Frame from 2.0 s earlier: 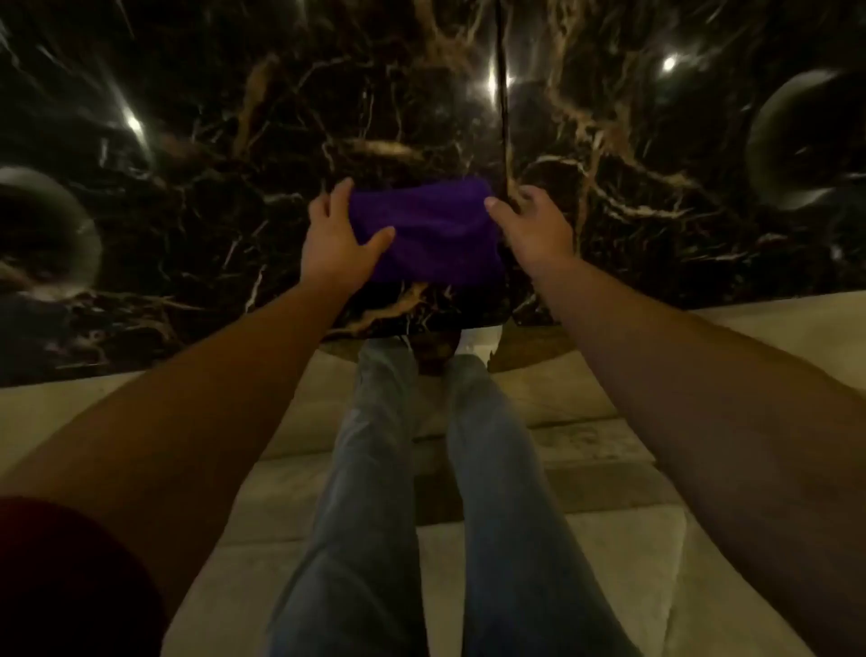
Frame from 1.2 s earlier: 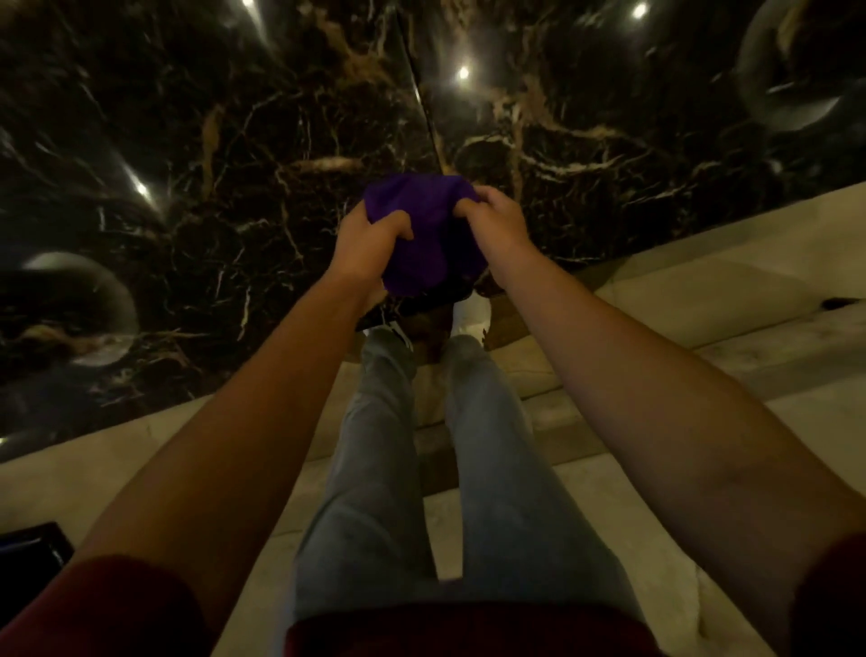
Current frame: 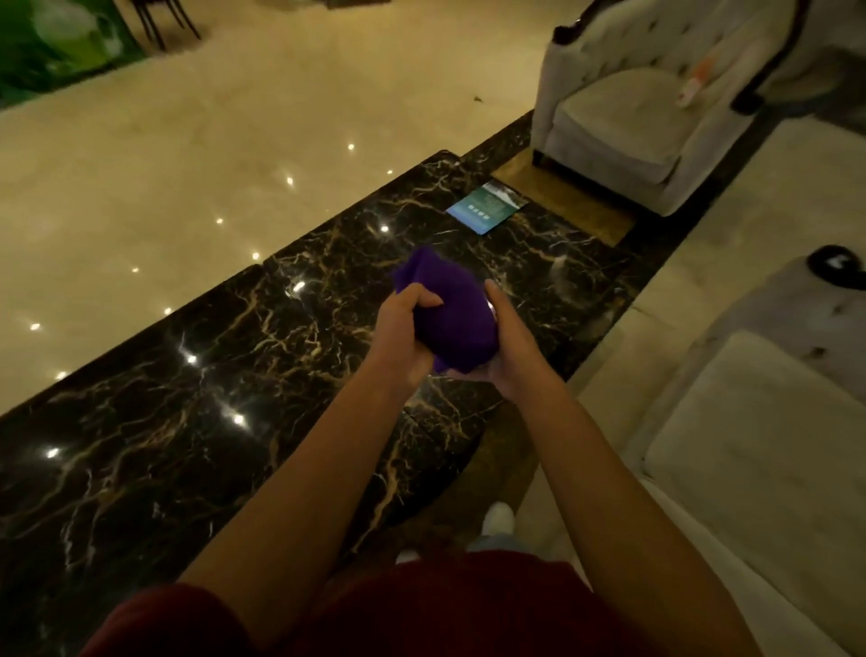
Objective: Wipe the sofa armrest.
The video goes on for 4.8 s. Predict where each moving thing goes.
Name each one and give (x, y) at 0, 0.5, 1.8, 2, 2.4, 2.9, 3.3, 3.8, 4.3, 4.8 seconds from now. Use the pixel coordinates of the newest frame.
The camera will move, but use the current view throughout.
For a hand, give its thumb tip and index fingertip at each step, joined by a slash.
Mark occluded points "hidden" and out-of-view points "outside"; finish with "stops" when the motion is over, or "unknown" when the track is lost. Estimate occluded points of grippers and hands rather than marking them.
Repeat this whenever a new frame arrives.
purple rag: (451, 310) (614, 289) (848, 340) outside outside outside outside outside outside (860, 247)
left hand: (443, 306)/(443, 280) (607, 266)/(591, 252) outside/(861, 308) outside outside outside outside (852, 205)/(829, 212) (818, 241)/(805, 256) (804, 256)/(794, 272)
right hand: (483, 285)/(459, 308) (671, 256)/(664, 258) outside outside outside outside outside outside outside (851, 244)/outside

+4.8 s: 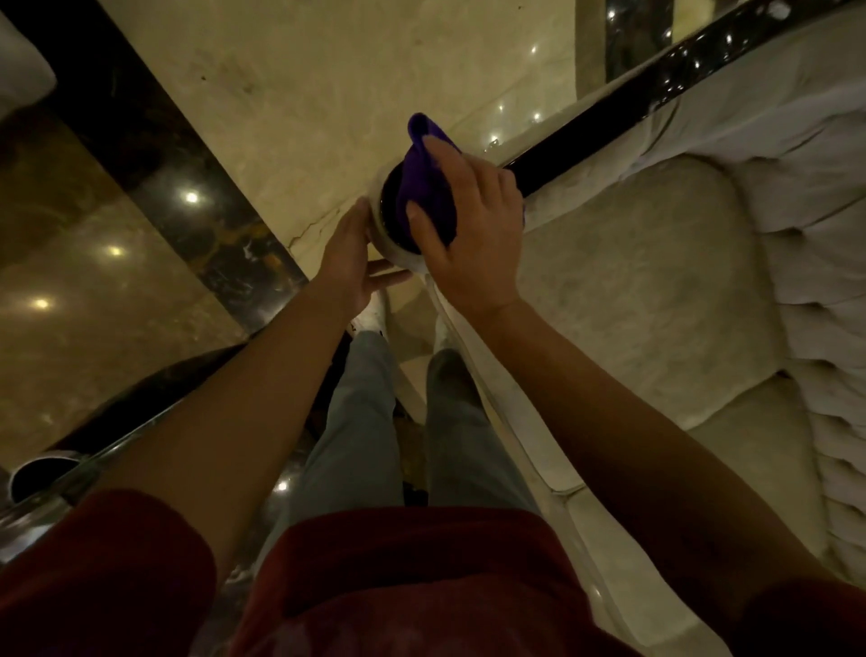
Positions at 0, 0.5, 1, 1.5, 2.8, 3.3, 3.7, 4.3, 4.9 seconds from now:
purple rag: (430, 186) (455, 184) (505, 167) (440, 186) (567, 131) (612, 93) (650, 64) (711, 23) outside
left hand: (368, 201)/(387, 210) (374, 193)/(396, 211) (369, 207)/(388, 218) (371, 224)/(386, 215) (402, 142)/(399, 163) (472, 154)/(442, 142) (548, 99)/(529, 142) (585, 67)/(556, 108) (735, 15)/(645, 64)
right hand: (416, 202)/(442, 150) (417, 210)/(417, 184) (455, 190)/(461, 162) (378, 210)/(373, 174) (525, 163)/(526, 134) (562, 115)/(578, 90) (610, 81)/(623, 53) (683, 30)/(688, 8) outside

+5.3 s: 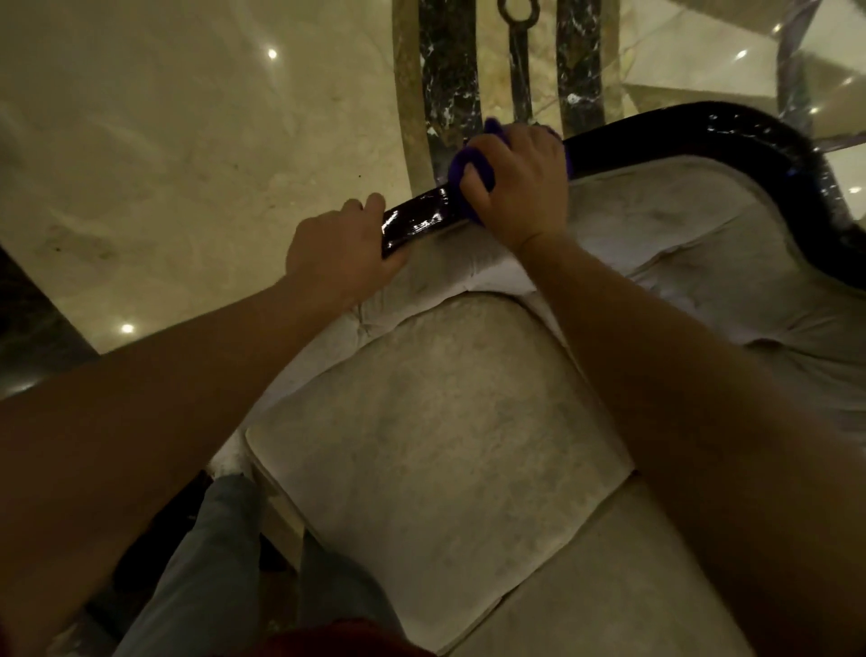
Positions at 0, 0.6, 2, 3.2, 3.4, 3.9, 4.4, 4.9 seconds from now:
purple rag: (495, 158) (538, 151) (455, 183) (730, 113) (731, 113) (812, 162) (847, 189) outside
left hand: (410, 245)/(373, 218) (407, 245)/(368, 225) (398, 237)/(375, 193) (626, 170)/(579, 142) (622, 173)/(576, 143) (634, 160)/(575, 140) (628, 161)/(569, 137) (635, 160)/(574, 140)
right hand: (470, 167)/(480, 148) (491, 156)/(502, 146) (411, 187)/(425, 169) (689, 79)/(704, 79) (701, 74)/(713, 76) (802, 113)/(815, 111) (852, 161)/(859, 168) outside

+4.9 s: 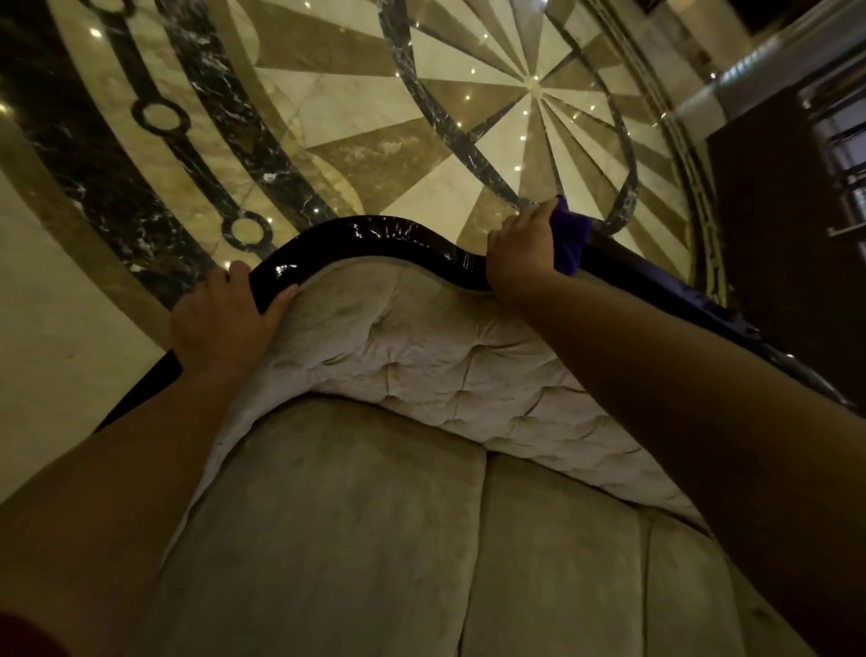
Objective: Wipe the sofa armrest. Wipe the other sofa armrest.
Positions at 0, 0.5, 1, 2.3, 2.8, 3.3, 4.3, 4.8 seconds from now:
purple rag: (559, 238) (422, 235) (358, 232) outside outside outside outside outside
left hand: (295, 284)/(237, 286) (294, 286)/(238, 287) (282, 294)/(236, 290) outside outside outside outside outside
right hand: (518, 268)/(519, 233) (389, 207)/(406, 202) (298, 217)/(309, 193) outside outside outside outside outside

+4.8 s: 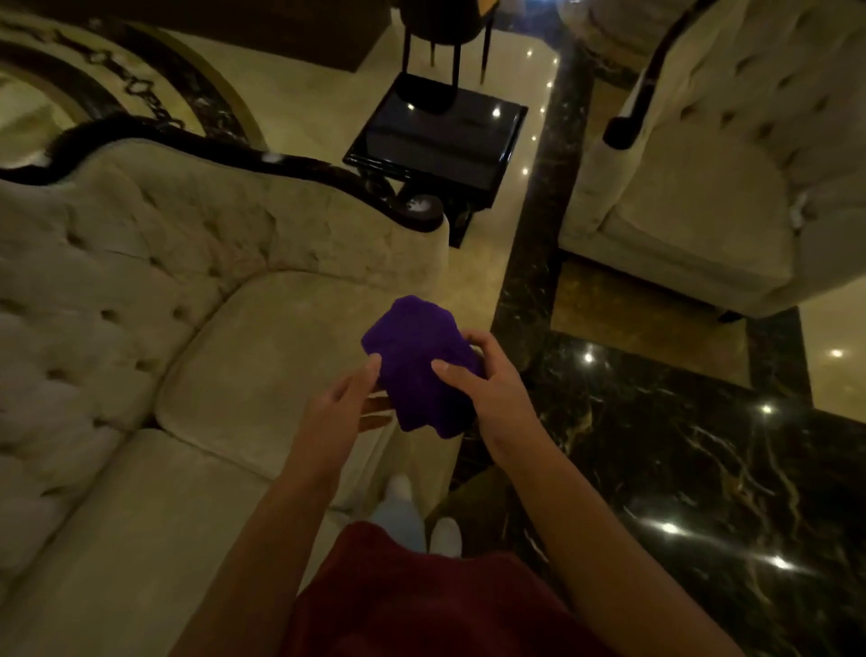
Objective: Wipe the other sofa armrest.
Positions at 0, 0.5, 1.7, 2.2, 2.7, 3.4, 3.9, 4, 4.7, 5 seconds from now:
purple rag: (421, 366) (383, 218) (433, 157) (416, 196) (378, 189) (322, 161) (309, 155) (307, 153) (290, 128) (275, 153)
left hand: (376, 361)/(395, 369) (369, 199)/(370, 200) (322, 216)/(329, 212) unknown
right hand: (431, 364)/(446, 336) (400, 205)/(414, 190) (433, 147)/(435, 144) (416, 192)/(418, 191) (371, 185)/(379, 177) (306, 162)/(316, 151) (291, 158)/(300, 145) (291, 160)/(300, 144) (288, 115)/(288, 108) (262, 158)/(261, 143)

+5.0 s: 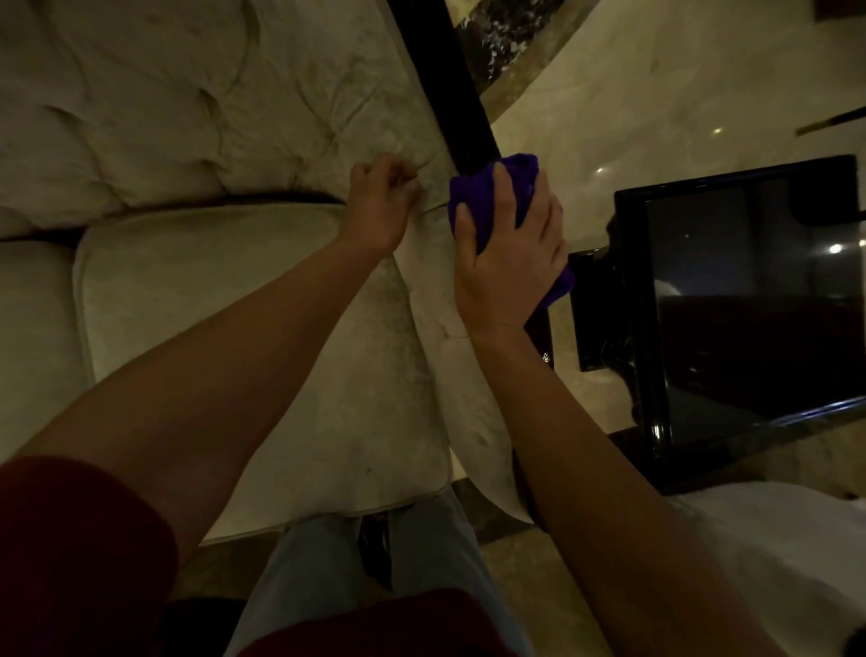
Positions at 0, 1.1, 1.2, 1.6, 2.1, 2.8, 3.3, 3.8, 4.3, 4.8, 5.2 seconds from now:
purple rag: (501, 217) outside outside outside outside outside outside outside (351, 93) hidden hidden
left hand: (411, 182)/(406, 174) outside outside outside outside outside outside outside outside unknown
right hand: (469, 205)/(508, 169) outside outside outside outside outside outside outside outside unknown

